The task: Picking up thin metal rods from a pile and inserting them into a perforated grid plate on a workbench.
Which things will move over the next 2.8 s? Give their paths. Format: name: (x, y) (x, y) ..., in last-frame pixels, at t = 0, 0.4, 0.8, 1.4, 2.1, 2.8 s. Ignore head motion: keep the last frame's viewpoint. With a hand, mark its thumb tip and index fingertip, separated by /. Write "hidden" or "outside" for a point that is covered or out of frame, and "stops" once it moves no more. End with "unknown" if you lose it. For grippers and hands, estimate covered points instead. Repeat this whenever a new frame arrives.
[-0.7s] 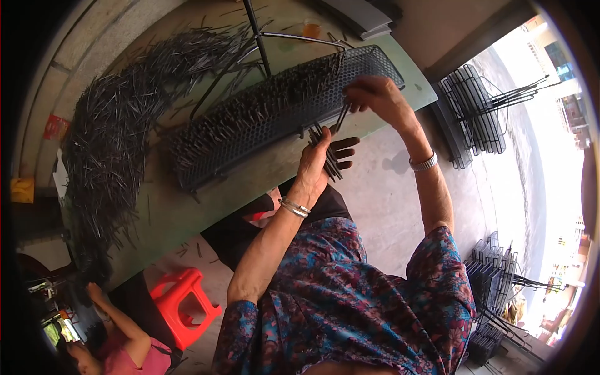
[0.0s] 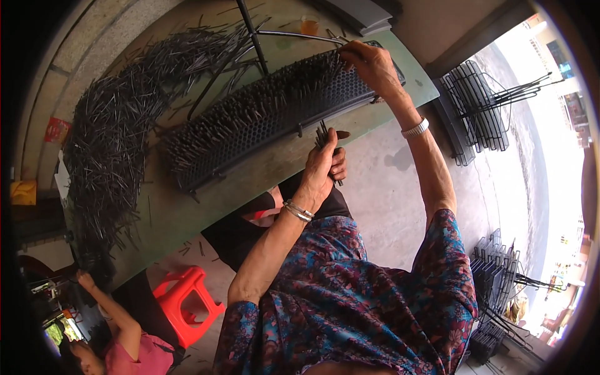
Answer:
left hand: (332, 129)/(347, 136) (333, 130)/(349, 133) (343, 131)/(360, 137) (337, 137)/(342, 146) (329, 128)/(340, 136) (325, 128)/(339, 130)
right hand: (347, 54)/(343, 52) (341, 72)/(339, 61) (336, 122)/(336, 123) (352, 62)/(350, 61) (346, 72)/(342, 67) (344, 71)/(346, 64)

